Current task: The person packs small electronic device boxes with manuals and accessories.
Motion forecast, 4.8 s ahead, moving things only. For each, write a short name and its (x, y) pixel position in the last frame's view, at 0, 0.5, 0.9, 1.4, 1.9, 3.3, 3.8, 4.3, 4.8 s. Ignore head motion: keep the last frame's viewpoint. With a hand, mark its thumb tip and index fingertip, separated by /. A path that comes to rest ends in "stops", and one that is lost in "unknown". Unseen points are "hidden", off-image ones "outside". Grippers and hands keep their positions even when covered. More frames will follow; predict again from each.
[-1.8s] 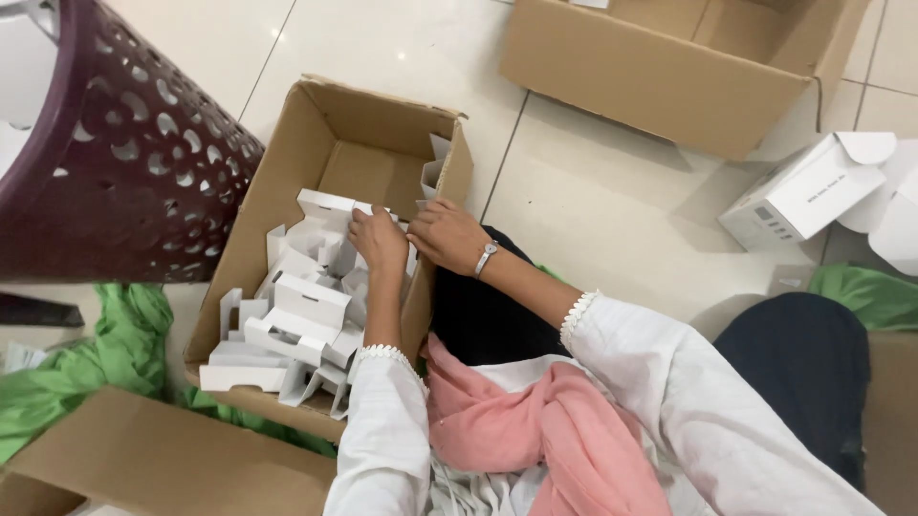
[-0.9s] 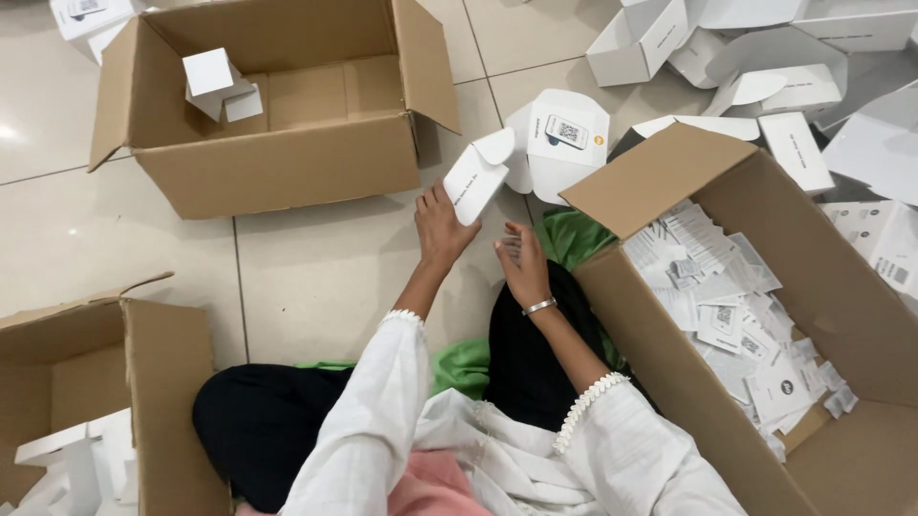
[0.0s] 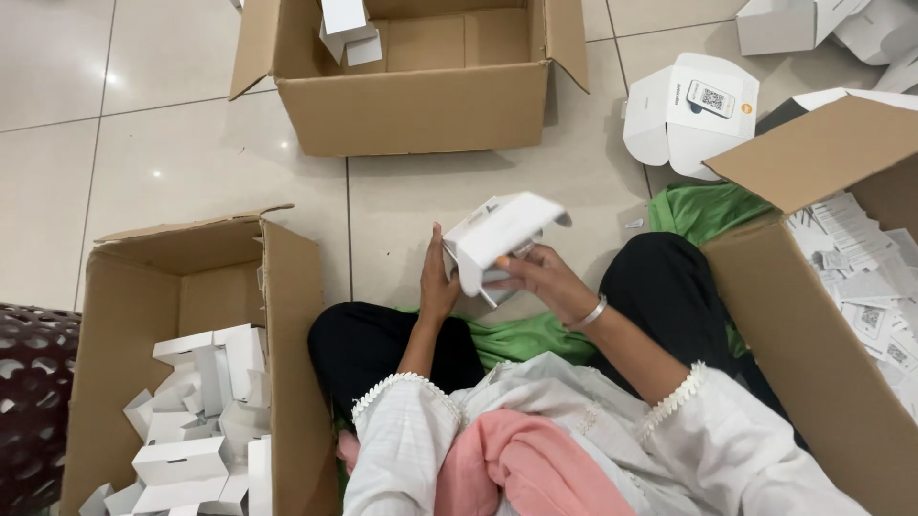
white product box with QR picture: (495, 244) (486, 231) (494, 228) (506, 216) (507, 216) (475, 204) stops
bunch of white paper manuals: hidden hidden hidden hidden hidden (764, 244) (823, 224) (849, 213) (859, 209)
left hand: (460, 267)/(432, 223) (469, 260)/(446, 231) (470, 243)/(449, 213) (472, 231)/(463, 196) (470, 234)/(461, 205) (714, 272)/(721, 219) (784, 220)/(797, 204) (845, 224)/(829, 203) (851, 198)/(825, 205)
right hand: (502, 262)/(486, 244) (501, 305)/(501, 275) (510, 312)/(498, 301) (498, 286)/(492, 276) (496, 277)/(496, 262) (755, 263)/(807, 230) (771, 272)/(800, 254) (855, 234)/(854, 217) (861, 219)/(878, 213)

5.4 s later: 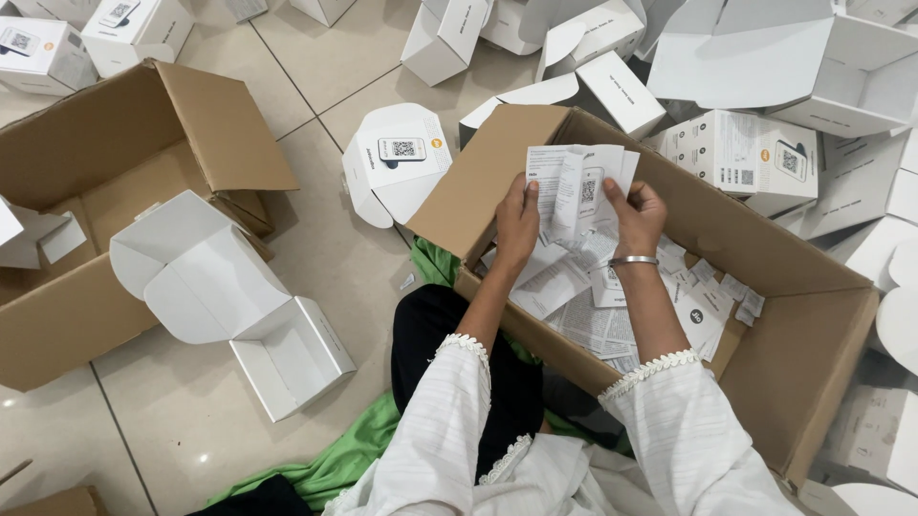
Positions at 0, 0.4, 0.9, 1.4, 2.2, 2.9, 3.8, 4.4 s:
bunch of white paper manuals: (578, 193) (592, 191) (573, 201) (539, 193) (294, 343) (281, 375) (278, 401) (295, 414)
left hand: (533, 182)/(537, 172) (542, 204)/(543, 192) (558, 198)/(558, 191) (523, 196)/(517, 186) (299, 363)/(279, 343) (296, 386)/(273, 377) (278, 401)/(241, 377) (112, 426)/(63, 396)
right hand: (608, 182)/(614, 192) (631, 171)/(629, 172) (605, 177)/(593, 187) (565, 243)/(580, 215) (316, 362)/(308, 357) (301, 409)/(290, 397) (291, 404)/(266, 387) (117, 438)/(79, 437)

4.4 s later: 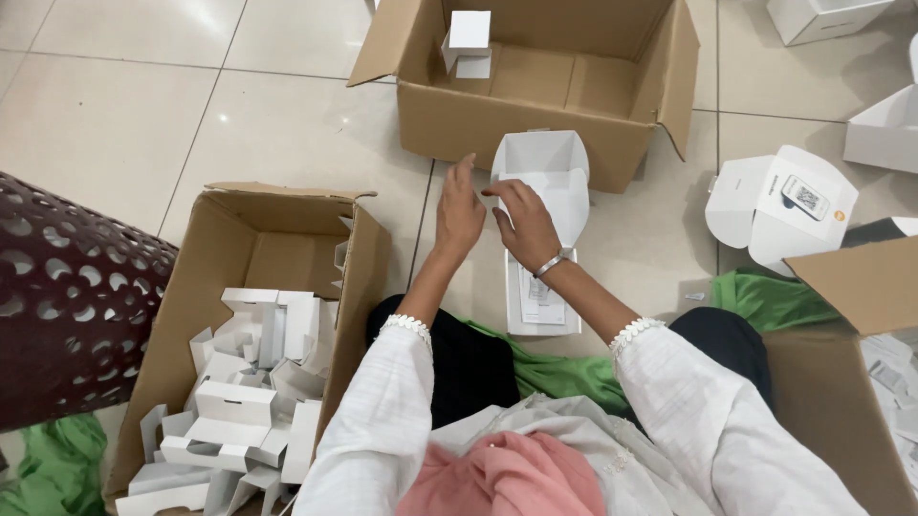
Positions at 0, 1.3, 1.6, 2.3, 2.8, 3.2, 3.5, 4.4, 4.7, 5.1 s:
folded white cardboard insert: hidden (330, 219) (510, 215) (541, 235) (577, 239) (574, 231) (540, 251) (557, 283) stops
folded white cardboard insert: hidden hidden hidden (541, 298) (557, 299) (512, 272) (504, 266) (483, 247) stops
left hand: (471, 200)/(471, 156) (324, 227)/(299, 211) (490, 221)/(468, 203) (508, 269)/(492, 248) (526, 282)/(538, 262) (491, 248)/(499, 239) (453, 237)/(454, 215) (552, 274)/(540, 235) (556, 270)/(573, 247) (562, 270)/(579, 249)
right hand: (498, 213)/(488, 193) (356, 257)/(367, 209) (519, 218)/(528, 205) (560, 228)/(561, 233) (596, 237)/(593, 233) (591, 233)/(587, 226) (561, 246)/(583, 231) (563, 297)/(590, 256) (560, 316)/(573, 296) (573, 310)/(576, 296)

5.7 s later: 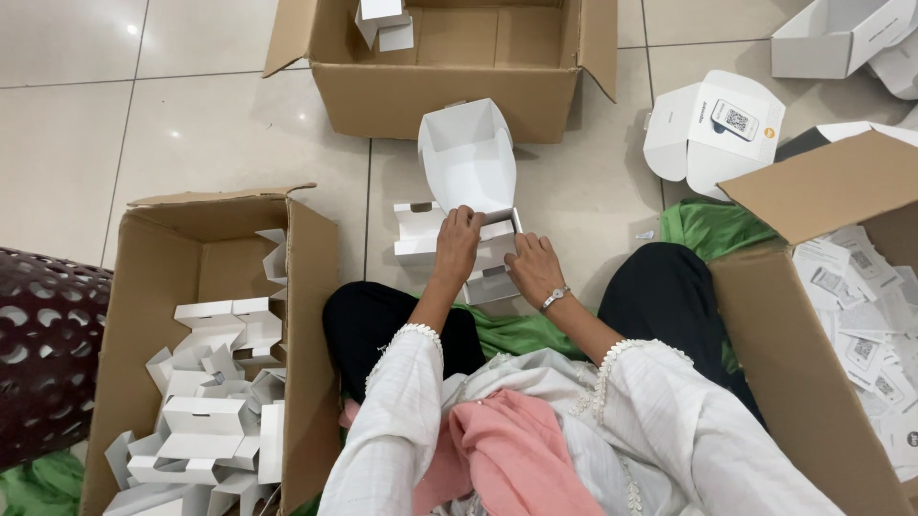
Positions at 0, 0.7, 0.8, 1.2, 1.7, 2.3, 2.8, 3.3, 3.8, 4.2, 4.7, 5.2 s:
white cardboard tray with notches: (383, 20) (383, 20) (383, 20) (383, 20) (376, 15) (416, 30) (488, 205) (493, 256) (496, 260) (495, 265) (495, 261) (493, 253)
open brown cardboard carton: (443, 52) (443, 52) (443, 52) (443, 52) (437, 21) (444, 59) stops
left hand: (473, 234)/(480, 220) (461, 235)/(477, 209) (464, 228)/(480, 205) (422, 100)/(423, 75) (404, 22)/outside (453, 85)/(401, 52) (481, 224)/(442, 191) (474, 220)/(467, 216) (473, 222)/(468, 215) (473, 225)/(474, 216) (467, 237)/(481, 217) (464, 224)/(445, 213)
right hand: (510, 269)/(511, 265) (509, 266)/(507, 253) (507, 271)/(503, 250) (445, 113)/(454, 78) (432, 74)/(453, 91) (476, 36)/(463, 35) (499, 198)/(492, 170) (497, 218)/(491, 210) (502, 214)/(488, 218) (504, 218)/(490, 219) (502, 226)/(491, 221) (495, 275)/(512, 202)

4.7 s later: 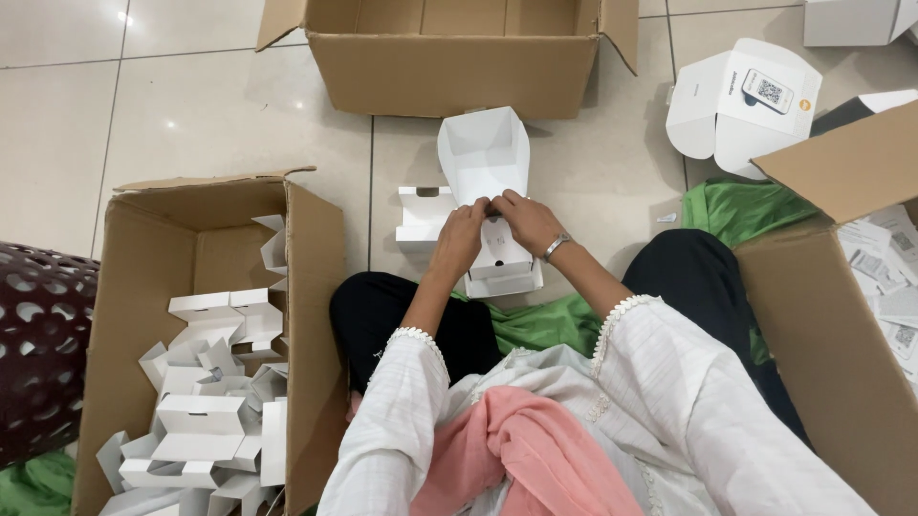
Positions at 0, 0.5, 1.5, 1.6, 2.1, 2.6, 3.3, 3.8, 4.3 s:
white product box with QR picture: (496, 226) (496, 226) (500, 224) (499, 229) (516, 230) (525, 234) (532, 239) (531, 246) (526, 254)
white cardboard tray with notches: (501, 249) (499, 241) (502, 234) (500, 238) (526, 248) (526, 248) hidden hidden hidden
left hand: (472, 225)/(486, 204) (468, 212)/(448, 200) (475, 234)/(469, 202) (474, 239)/(463, 200) (491, 216)/(476, 191) (436, 202)/(468, 187) (473, 202)/(488, 185) (490, 229)/(483, 198) (501, 243)/(487, 202)
right hand: (508, 213)/(496, 208) (501, 264)/(519, 187) (521, 262)/(508, 224) (523, 266)/(506, 228) (565, 231)/(560, 228) (588, 214)/(572, 211) (585, 208)/(570, 212) (607, 187)/(571, 209) (550, 239)/(556, 213)

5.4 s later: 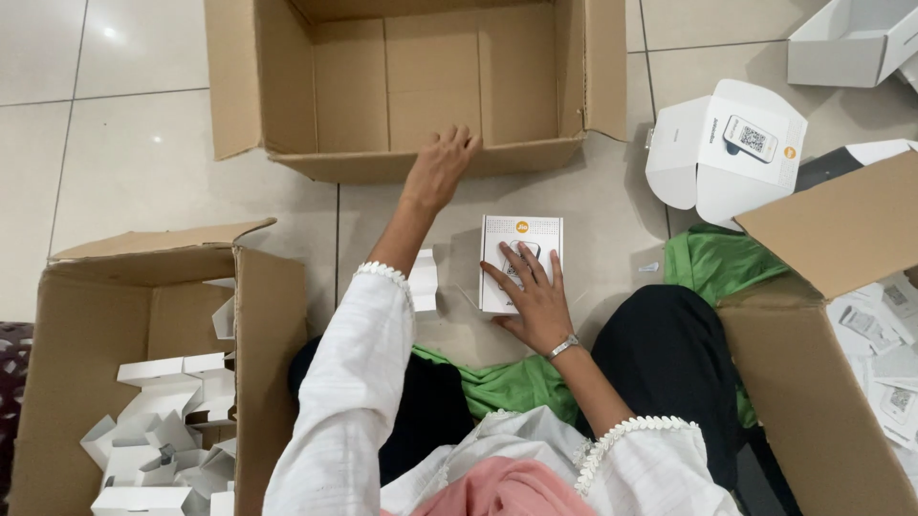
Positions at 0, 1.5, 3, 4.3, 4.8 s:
white product box with QR picture: (521, 262) (486, 252) hidden hidden hidden
open brown cardboard carton: (419, 83) (164, 129) stops
white product box with QR picture: (729, 151) (729, 151) (729, 151) (494, 240) (544, 267)
left hand: (445, 160)/(464, 141) (388, 204)/(401, 159) (634, 185)/(612, 183) (498, 297)/(497, 280) (487, 325)/(515, 319)
right hand: (495, 325)/(485, 264) (499, 299)/(463, 306) (713, 199)/(687, 196) (574, 216)/(538, 225) (645, 205)/(582, 171)

